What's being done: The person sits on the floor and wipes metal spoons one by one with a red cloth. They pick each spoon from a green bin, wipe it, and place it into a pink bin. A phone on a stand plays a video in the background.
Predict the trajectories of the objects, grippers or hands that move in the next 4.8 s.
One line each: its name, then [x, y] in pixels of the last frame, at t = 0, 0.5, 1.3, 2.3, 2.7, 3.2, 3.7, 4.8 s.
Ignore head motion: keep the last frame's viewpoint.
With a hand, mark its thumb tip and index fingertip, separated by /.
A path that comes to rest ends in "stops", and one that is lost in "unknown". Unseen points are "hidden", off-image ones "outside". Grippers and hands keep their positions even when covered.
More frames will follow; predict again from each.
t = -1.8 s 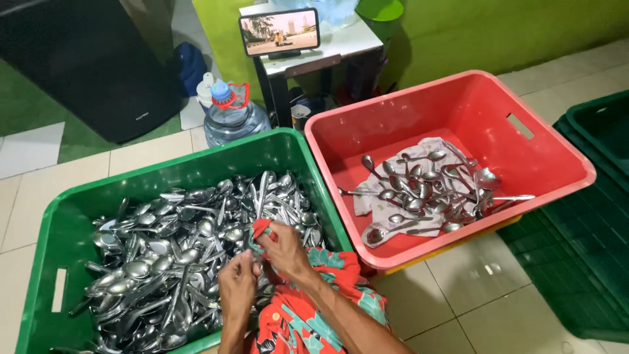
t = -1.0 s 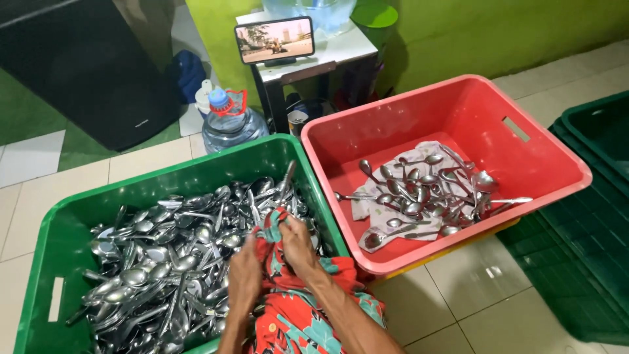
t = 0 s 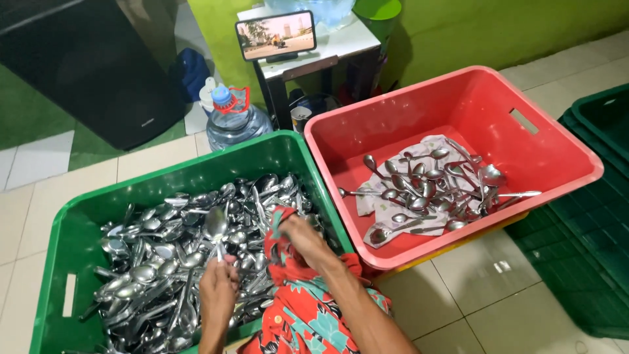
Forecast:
red floral cloth: [307, 300] [296, 293] [297, 297] [307, 295] [309, 299] [315, 302] [312, 301] [305, 303]
metal spoon: [217, 241] [207, 220] [241, 227] [245, 244] [260, 247] [276, 254] [272, 252] [251, 241]
left hand: [221, 263]/[236, 260] [228, 239]/[231, 245] [239, 248]/[253, 249] [242, 273]/[257, 288] [263, 265]/[276, 274] [273, 270]/[285, 284] [272, 258]/[275, 277] [241, 232]/[257, 224]
right hand: [279, 230]/[279, 231] [283, 214]/[281, 219] [274, 229]/[268, 202] [254, 268]/[222, 259] [277, 234]/[280, 199] [290, 225]/[290, 235] [284, 235]/[274, 235] [260, 250]/[263, 260]

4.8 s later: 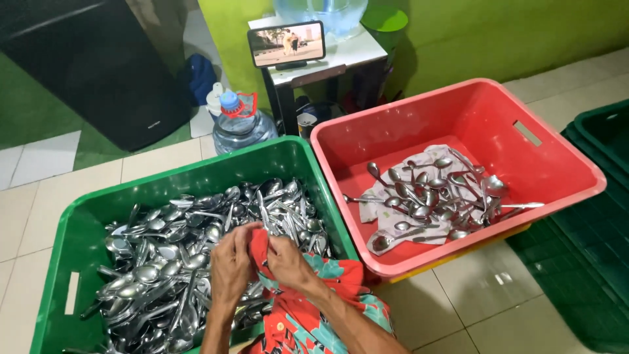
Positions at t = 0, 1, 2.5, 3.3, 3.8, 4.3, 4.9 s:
metal spoon: [254, 241] [232, 252] [236, 261] [251, 247] [238, 230] [223, 243] [260, 257]
left hand: [245, 231]/[260, 224] [227, 251]/[234, 250] [236, 262]/[218, 270] [244, 245]/[244, 239] [228, 208]/[236, 214] [193, 207]/[220, 200] [254, 238]/[264, 223]
right hand: [262, 250]/[265, 260] [301, 233]/[292, 224] [272, 249]/[268, 252] [278, 242]/[264, 241] [267, 261]/[260, 264] [263, 249]/[261, 256] [279, 222]/[283, 206]

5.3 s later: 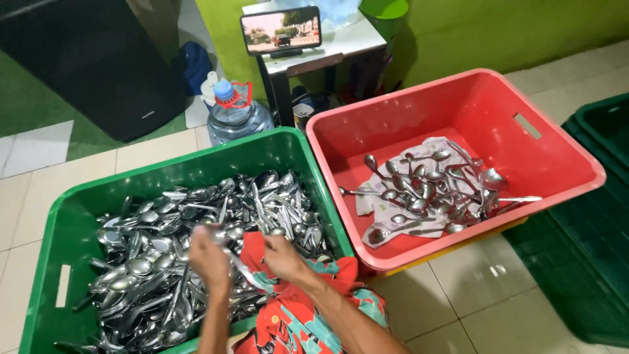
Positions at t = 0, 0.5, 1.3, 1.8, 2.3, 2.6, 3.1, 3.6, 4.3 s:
red floral cloth: [307, 303] [313, 312] [289, 278] [273, 288] [286, 273] [294, 280] [286, 281] [297, 282] [298, 264]
left hand: [204, 231]/[224, 225] [295, 175]/[292, 166] [215, 218]/[231, 217] [213, 219]/[236, 206] [218, 200]/[211, 192] [236, 241]/[251, 268] [237, 226]/[244, 209] [268, 252]/[275, 250] [230, 215]/[227, 213]
right hand: [259, 248]/[254, 258] [271, 239]/[266, 242] [319, 189]/[288, 213] [302, 205]/[278, 184] [296, 210]/[286, 209] [300, 208]/[289, 210] [285, 238]/[275, 230] [303, 209]/[300, 205] [304, 190]/[300, 191]

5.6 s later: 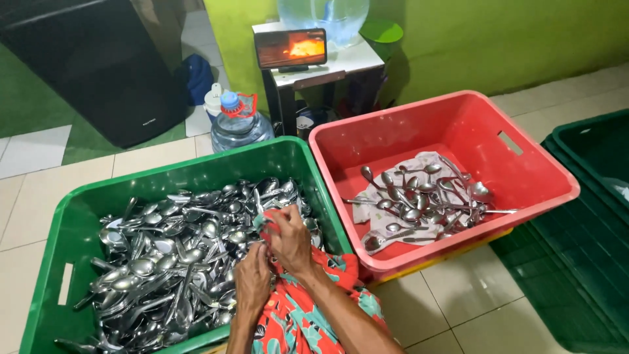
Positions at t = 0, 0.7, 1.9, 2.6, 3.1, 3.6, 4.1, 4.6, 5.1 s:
red floral cloth: [303, 300] [303, 302] [304, 309] [305, 312] [307, 309] [304, 305] stops
metal spoon: [263, 244] [248, 232] [268, 245] [269, 246] [267, 240] [260, 232] [269, 236] [271, 229] [271, 242]
left hand: [264, 249]/[269, 249] [247, 246]/[252, 245] [267, 250]/[272, 253] [267, 251]/[271, 257] [261, 248]/[271, 251] [256, 243]/[264, 247] [263, 248]/[269, 254] [263, 246]/[263, 241] [261, 245]/[272, 236]
right hand: [269, 225]/[265, 214] [288, 217]/[292, 204] [278, 222]/[280, 217] [277, 228]/[277, 224] [282, 225]/[278, 217] [292, 211]/[293, 201] [291, 214]/[291, 208] [284, 213]/[291, 215] [276, 222]/[280, 225]

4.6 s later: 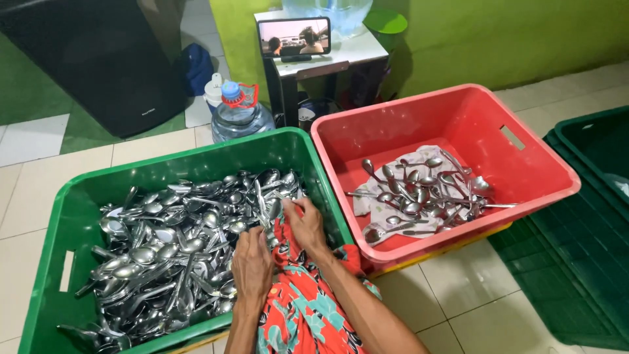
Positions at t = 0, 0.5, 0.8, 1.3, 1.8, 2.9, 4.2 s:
metal spoon: [271, 220] [271, 233] [273, 228] [273, 240] [268, 234] [259, 242] [257, 236]
left hand: [263, 236]/[263, 232] [262, 236]/[272, 227] [269, 241]/[276, 243] [274, 242]/[275, 247] [259, 235]/[261, 227] [258, 246]/[264, 254] [245, 242]/[244, 236]
right hand: [285, 204]/[291, 207] [276, 214]/[280, 216] [278, 217]/[285, 218] [275, 223]/[279, 225] [279, 223]/[281, 232] [268, 235]/[257, 223] [278, 237]/[278, 233]

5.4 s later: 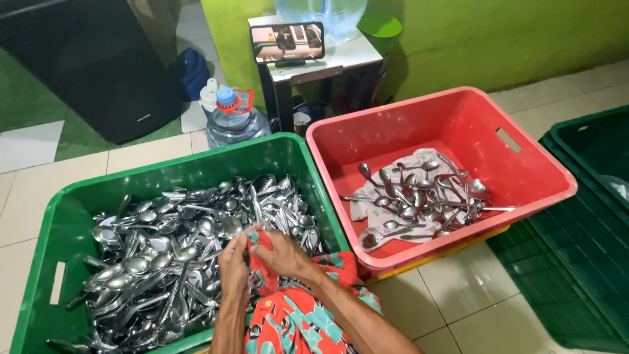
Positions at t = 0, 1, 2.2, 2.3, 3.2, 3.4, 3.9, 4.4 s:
red floral cloth: [297, 307] [298, 313] [296, 315] [297, 316] [296, 315] [305, 315] [307, 320] [302, 334]
metal spoon: [250, 246] [260, 245] [271, 256] [265, 264] [241, 242] [237, 244] hidden hidden
left hand: [245, 237]/[255, 228] [258, 258]/[265, 251] [244, 246]/[252, 246] [251, 244]/[246, 227] [221, 219]/[250, 208] [221, 224]/[236, 217] [179, 221]/[197, 212] [255, 238]/[263, 229]
right hand: [255, 249]/[260, 253] [268, 238]/[269, 233] [265, 242]/[265, 245] [258, 253]/[258, 258] [251, 244]/[242, 232] [246, 268]/[240, 259] [252, 286]/[255, 283] [257, 273]/[266, 277]

